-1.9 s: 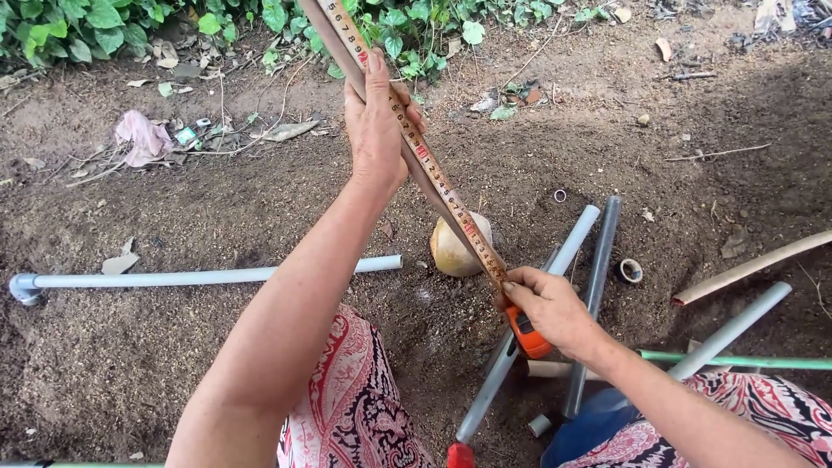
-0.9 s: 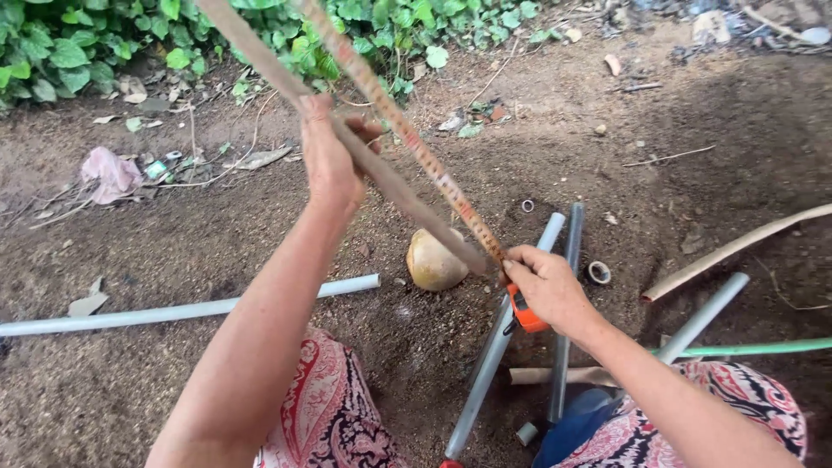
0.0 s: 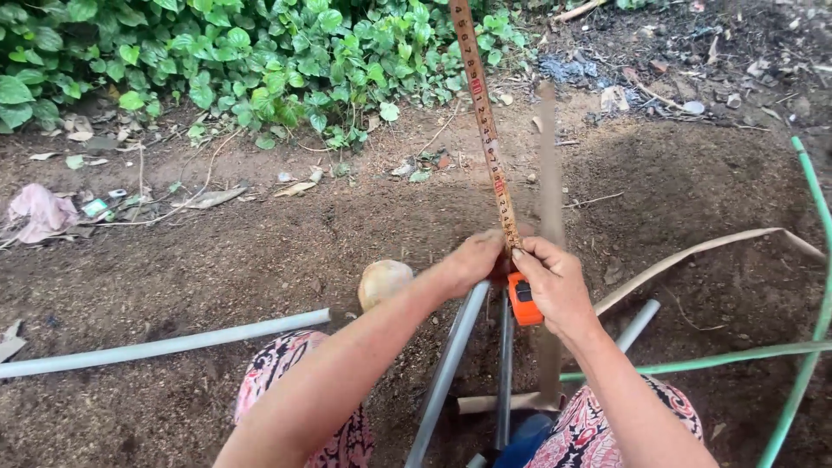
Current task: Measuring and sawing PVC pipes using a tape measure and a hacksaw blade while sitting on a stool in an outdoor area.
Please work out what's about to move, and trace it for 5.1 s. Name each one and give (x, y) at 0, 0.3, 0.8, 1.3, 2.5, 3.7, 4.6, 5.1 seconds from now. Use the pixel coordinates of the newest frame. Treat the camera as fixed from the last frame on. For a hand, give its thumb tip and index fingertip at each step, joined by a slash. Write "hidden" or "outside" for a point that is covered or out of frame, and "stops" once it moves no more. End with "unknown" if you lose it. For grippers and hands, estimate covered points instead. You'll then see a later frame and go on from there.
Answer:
orange tape measure: (524, 298) (551, 308) (547, 308) (576, 378) (577, 407) stops
flattened tan hose piece: (550, 247) (596, 331) stops
dark gray PVC pipe: (506, 358) (506, 358) (506, 358) (506, 358) (506, 358) (506, 358) (506, 358) (503, 317)
left hand: (502, 230)/(512, 237) (492, 260)/(489, 256) (439, 293)/(439, 284) (381, 310)/(384, 274) (345, 337)/(344, 301) (355, 349)/(359, 314) (350, 353)/(355, 314) (357, 349)/(362, 313)
right hand: (514, 255)/(507, 257) (537, 264)/(530, 269) (537, 276)/(529, 273) (585, 356)/(594, 361) (428, 398)/(451, 395) (428, 401)/(454, 396) (457, 382)/(469, 384) (500, 369)/(517, 366)

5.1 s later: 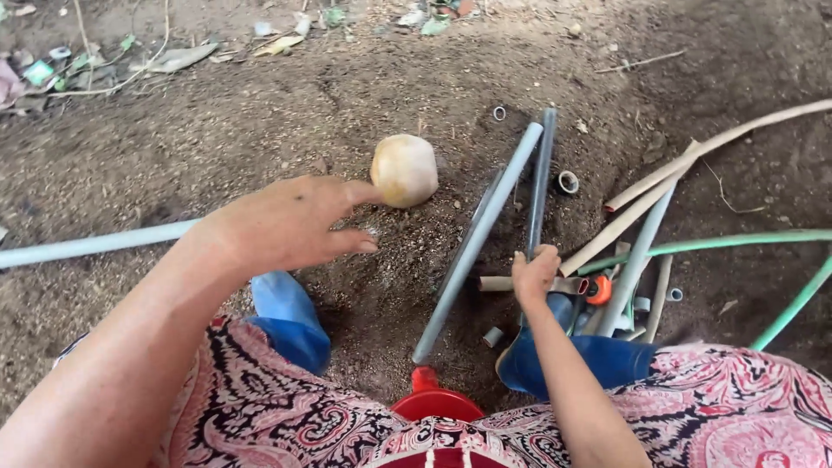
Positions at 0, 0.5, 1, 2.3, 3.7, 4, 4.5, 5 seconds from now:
light gray PVC pipe: (478, 241) (478, 241) (477, 237) (526, 205) stops
hacksaw blade: (465, 238) (465, 238) (465, 238) (482, 225) (577, 203) (763, 130) outside (668, 346)
left hand: (386, 242)/(385, 198) (388, 243)/(386, 197) (387, 251)/(393, 203) (391, 256)/(392, 212) (388, 269)/(398, 224) (390, 259)/(399, 215) (366, 221)/(382, 176) (344, 203)/(354, 163)
right hand: (520, 255)/(539, 252) (522, 248)/(543, 239) (449, 273)/(467, 273) (452, 266)/(468, 252) (522, 234)/(521, 234) (613, 114)/(616, 101) (796, 301)/(775, 309) (601, 337)/(589, 355)

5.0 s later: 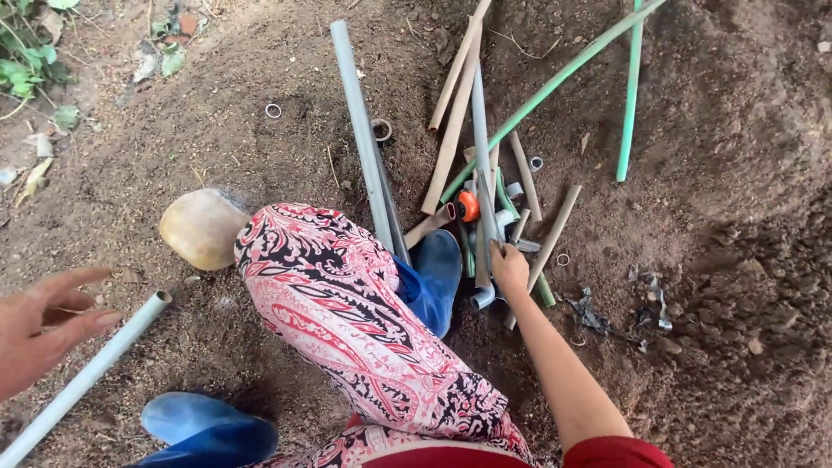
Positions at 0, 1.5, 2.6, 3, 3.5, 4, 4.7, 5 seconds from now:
light gray PVC pipe: (365, 146) (365, 146) (365, 146) (365, 146) (365, 146) (317, 131) (306, 174) (214, 103)
dark gray PVC pipe: (387, 195) (387, 195) (387, 195) (387, 195) (387, 195) (364, 162) (356, 199) (318, 161)
light gray PVC pipe: (485, 175) (74, 228) (325, 166) (351, 194) (349, 192) (342, 178) (332, 216) (292, 139)
hacksaw blade: (499, 234) (107, 345) (544, 78) (526, 96) (511, 80) (474, 29) (431, 50) (389, 66)
left hand: (112, 320)/(106, 272) (116, 267)/(115, 245) (336, 248)/(313, 239) (385, 248)/(362, 251) (391, 228)/(345, 222) (400, 216)/(357, 179) (364, 253)/(329, 205) (334, 238)/(277, 191)
right hand: (493, 241)/(495, 262) (180, 411)/(194, 408) (522, 15)/(512, 25) (496, 32)/(484, 39) (475, 40)/(470, 46) (421, 83)/(409, 72) (399, 90)/(392, 92) (347, 98)/(353, 102)

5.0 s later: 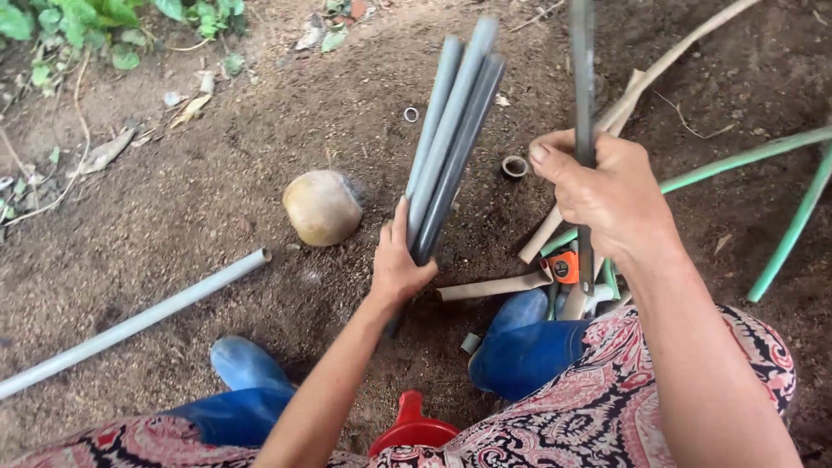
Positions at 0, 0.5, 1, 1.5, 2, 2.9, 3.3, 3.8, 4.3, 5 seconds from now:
light gray PVC pipe: (439, 153) (474, 126) (372, 124) (324, 126) (330, 156) (255, 150) (338, 137) (360, 104) (422, 91) (312, 221)
dark gray PVC pipe: (449, 185) (448, 206) (334, 223) (266, 203) (289, 203) (247, 250) (309, 199) (329, 172) (358, 167) (255, 259)
light gray PVC pipe: (424, 149) (410, 92) (382, 78) (330, 67) (345, 53) (222, 21) (292, 10) (331, 17) outside (302, 162)
hacksaw blade: (585, 137) (447, 121) (433, 150) (414, 94) (413, 165) (464, 117) (463, 126) (455, 119) (536, 97) (663, 49)
left hand: (434, 259)/(400, 199) (423, 231)/(374, 151) (434, 216)/(352, 119) (400, 172)/(325, 104) (413, 195)/(337, 114) (372, 161)/(321, 146) (403, 143)/(349, 124) (416, 147)/(359, 116) (432, 161)/(383, 105) (308, 225)/(283, 164)
right hand: (530, 156)/(533, 160) (434, 109)/(449, 123) (395, 114)/(390, 129) (403, 102)/(388, 128) (386, 126)/(379, 157) (410, 140)/(433, 146) (410, 157)/(426, 147) (414, 152)/(428, 149) (483, 118)/(480, 111) (582, 81)/(560, 77)

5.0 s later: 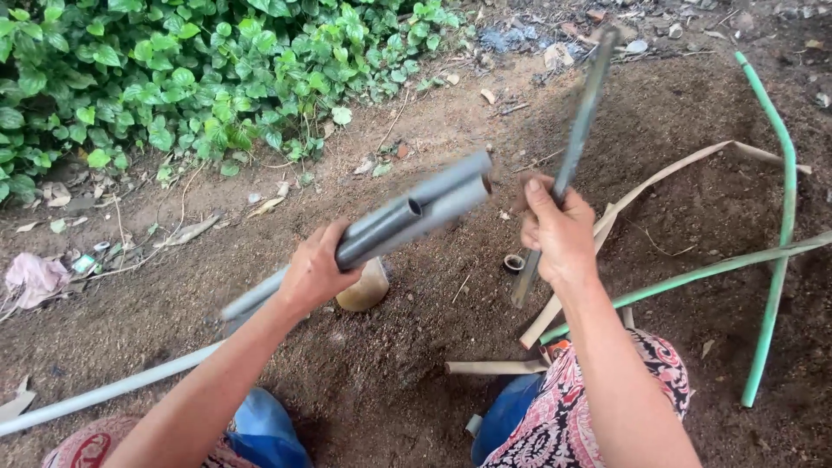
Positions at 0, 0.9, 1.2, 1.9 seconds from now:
light gray PVC pipe: (377, 244) (416, 220) (420, 216) (429, 206)
dark gray PVC pipe: (348, 252) (397, 247) (397, 245) (406, 247)
light gray PVC pipe: (364, 227) (398, 176) (404, 174) (413, 185)
hacksaw blade: (568, 169) (513, 198) (489, 189) (456, 173)
left hand: (359, 270)/(351, 227) (436, 253)/(409, 231) (433, 252)/(404, 228) (436, 256)/(399, 227)
right hand: (530, 182)/(520, 181) (486, 219)/(484, 218) (458, 221)/(459, 213) (418, 224)/(427, 201)

